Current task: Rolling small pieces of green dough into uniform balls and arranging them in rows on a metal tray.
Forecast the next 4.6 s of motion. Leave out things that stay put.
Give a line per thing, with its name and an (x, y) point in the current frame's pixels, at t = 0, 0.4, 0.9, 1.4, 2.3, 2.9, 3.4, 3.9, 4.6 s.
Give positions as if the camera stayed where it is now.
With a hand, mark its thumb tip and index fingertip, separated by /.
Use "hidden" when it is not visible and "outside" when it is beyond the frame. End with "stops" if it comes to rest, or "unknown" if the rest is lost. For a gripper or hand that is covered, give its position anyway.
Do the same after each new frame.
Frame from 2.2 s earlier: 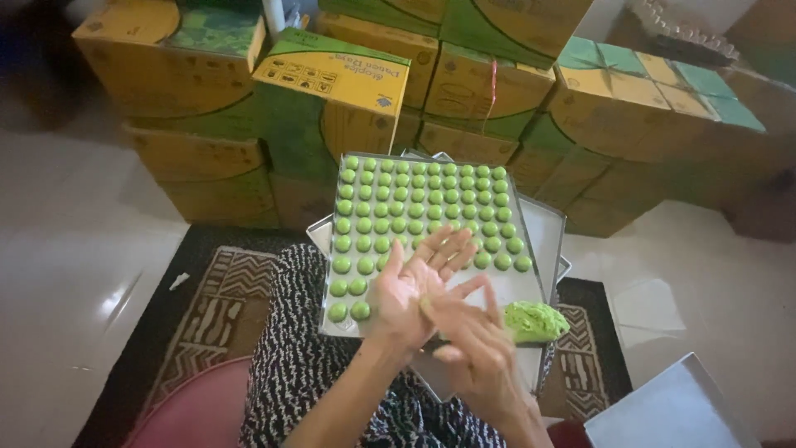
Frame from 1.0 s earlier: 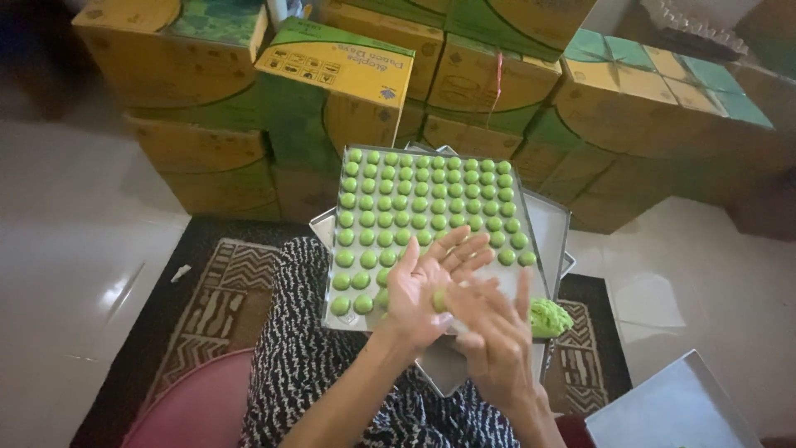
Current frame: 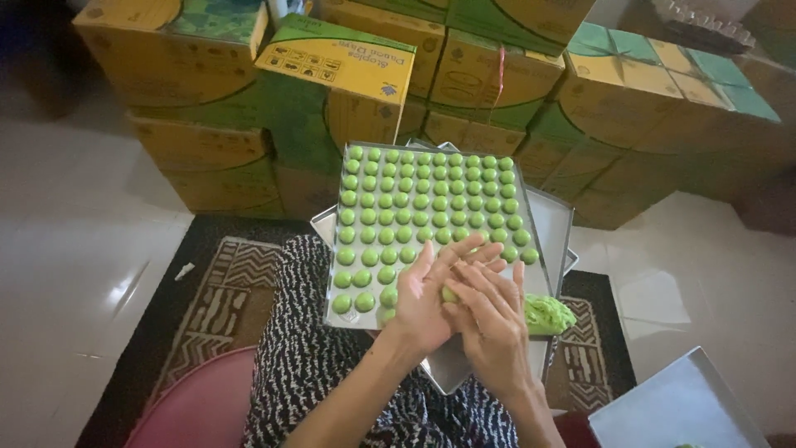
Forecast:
small green dough ball: (449, 294) (488, 280) (489, 278) (495, 276) (436, 310) hidden hidden (442, 304) (435, 307)
left hand: (427, 243)/(483, 240) (480, 266)/(499, 262) (479, 265)/(494, 275) (487, 271)/(510, 267) (420, 235)/(471, 232) (426, 243)/(478, 239) (431, 244)/(484, 243) (412, 231)/(472, 225) (406, 231)/(468, 225)
right hand: (451, 302)/(446, 283) (489, 282)/(493, 270) (480, 285)/(492, 264) (489, 277)/(497, 259) (430, 325)/(432, 291) (432, 347)/(422, 290) (434, 342)/(429, 285) (452, 333)/(443, 288) (446, 341)/(436, 297)

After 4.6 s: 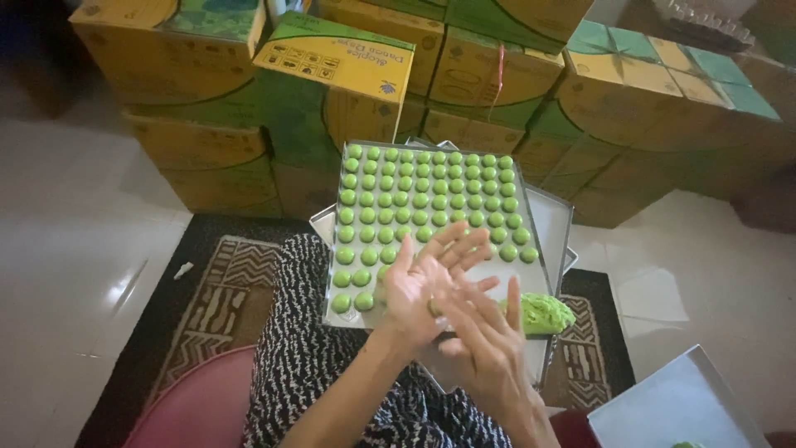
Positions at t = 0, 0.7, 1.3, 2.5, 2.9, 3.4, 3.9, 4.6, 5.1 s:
small green dough ball: (434, 306) (444, 299) (461, 285) (428, 316) (430, 316) (439, 320) stops
left hand: (405, 230)/(467, 224) (422, 239)/(478, 235) (453, 267)/(476, 273) (369, 233)/(385, 223) (370, 234)/(385, 225) (373, 237)/(388, 228) (413, 254)/(430, 247) (443, 270)/(458, 267) (441, 272)/(456, 267)
right hand: (446, 341)/(435, 297) (442, 306)/(443, 281) (441, 297)/(456, 267) (420, 298)/(407, 284) (436, 298)/(410, 291) (485, 289)/(465, 281) (486, 345)/(489, 323) (509, 321)/(498, 315) (507, 301)/(501, 308)

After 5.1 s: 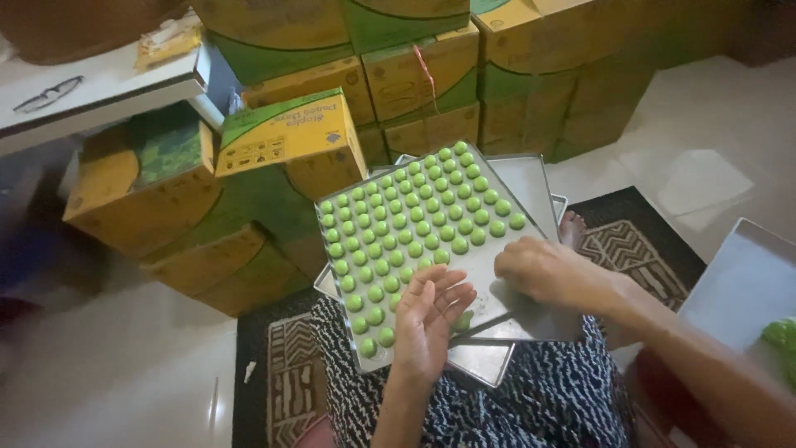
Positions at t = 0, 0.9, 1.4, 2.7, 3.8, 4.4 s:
left hand: (432, 282)/(444, 270) (503, 268)/(494, 256) (510, 264)/(511, 235) (493, 274)/(493, 255) (464, 251)/(501, 235) (409, 239)/(466, 211)
right hand: (510, 275)/(509, 283) (499, 283)/(485, 251) (505, 270)/(500, 258) (524, 272)/(526, 273) (481, 276)/(474, 255) (462, 340)/(433, 309)

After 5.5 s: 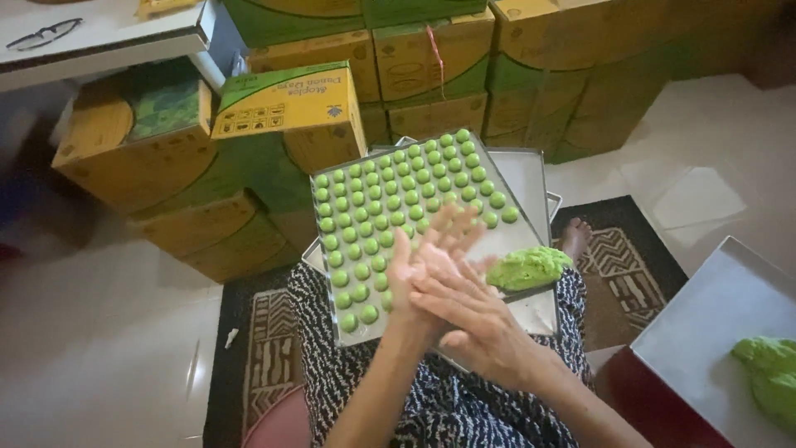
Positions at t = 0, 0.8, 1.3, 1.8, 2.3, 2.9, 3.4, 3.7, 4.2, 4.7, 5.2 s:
small green dough ball: hidden hidden hidden hidden hidden (438, 257) (448, 272) (445, 274) (432, 266) (429, 286) (429, 289)
left hand: (396, 226)/(454, 205) (388, 231)/(445, 208) (400, 230)/(463, 213) (382, 233)/(435, 210) (381, 234)/(432, 212) (429, 250)/(453, 232) (436, 262)/(464, 265) (428, 256)/(460, 261) (300, 267)/(331, 246) (304, 271)/(333, 253) (315, 271)/(343, 254)
right hand: (447, 338)/(411, 294) (436, 313)/(426, 274) (421, 323)/(410, 282) (418, 334)/(416, 299) (424, 304)/(419, 267) (436, 273)/(437, 242) (437, 292)/(435, 240) (434, 291)/(429, 260) (433, 277)/(423, 257) (436, 288)/(416, 286) (470, 268)/(444, 263)

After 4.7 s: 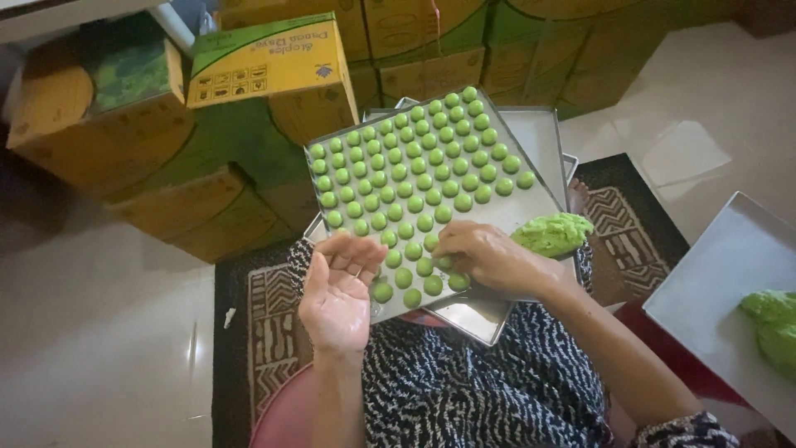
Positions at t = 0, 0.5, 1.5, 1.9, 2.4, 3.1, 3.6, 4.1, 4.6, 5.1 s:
small green dough piece: hidden hidden hidden hidden (530, 206) (503, 208) (506, 208) (503, 219) (511, 227) (506, 220)
left hand: (313, 256)/(344, 234) (326, 255)/(355, 235) (408, 239)/(425, 228) (422, 238)/(436, 229) (458, 219)/(467, 206) (501, 205)/(504, 187) (508, 209)/(512, 198) (518, 217)/(514, 198) (510, 227)/(510, 214) (503, 222)/(507, 206)
right hand: (453, 264)/(431, 264) (491, 242)/(463, 238) (511, 255)/(500, 253) (516, 235)/(528, 246) (523, 214)/(520, 195) (511, 210)/(497, 193) (510, 229)/(506, 218) (515, 229)/(508, 222) (513, 228)/(513, 218) (534, 236)/(525, 230)

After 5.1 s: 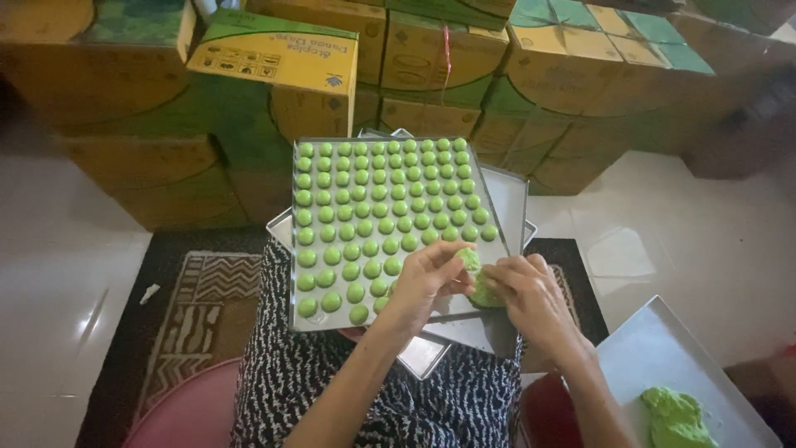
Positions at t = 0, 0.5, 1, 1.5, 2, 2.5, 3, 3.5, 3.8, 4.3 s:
left hand: (466, 261)/(473, 248) (480, 266)/(488, 258) (465, 264)/(470, 255) (476, 256)/(489, 258) (473, 259)/(488, 258) (439, 240)/(485, 241) (424, 238)/(485, 238) (377, 225)/(445, 209) (392, 228)/(460, 217) (378, 226)/(436, 207)
right hand: (490, 282)/(483, 275) (481, 273)/(475, 267) (488, 281)/(489, 278) (473, 274)/(470, 262) (469, 272)/(467, 266) (470, 270)/(466, 245) (439, 307)/(422, 255) (432, 318)/(412, 275) (425, 307)/(420, 256) (429, 331)/(408, 281)

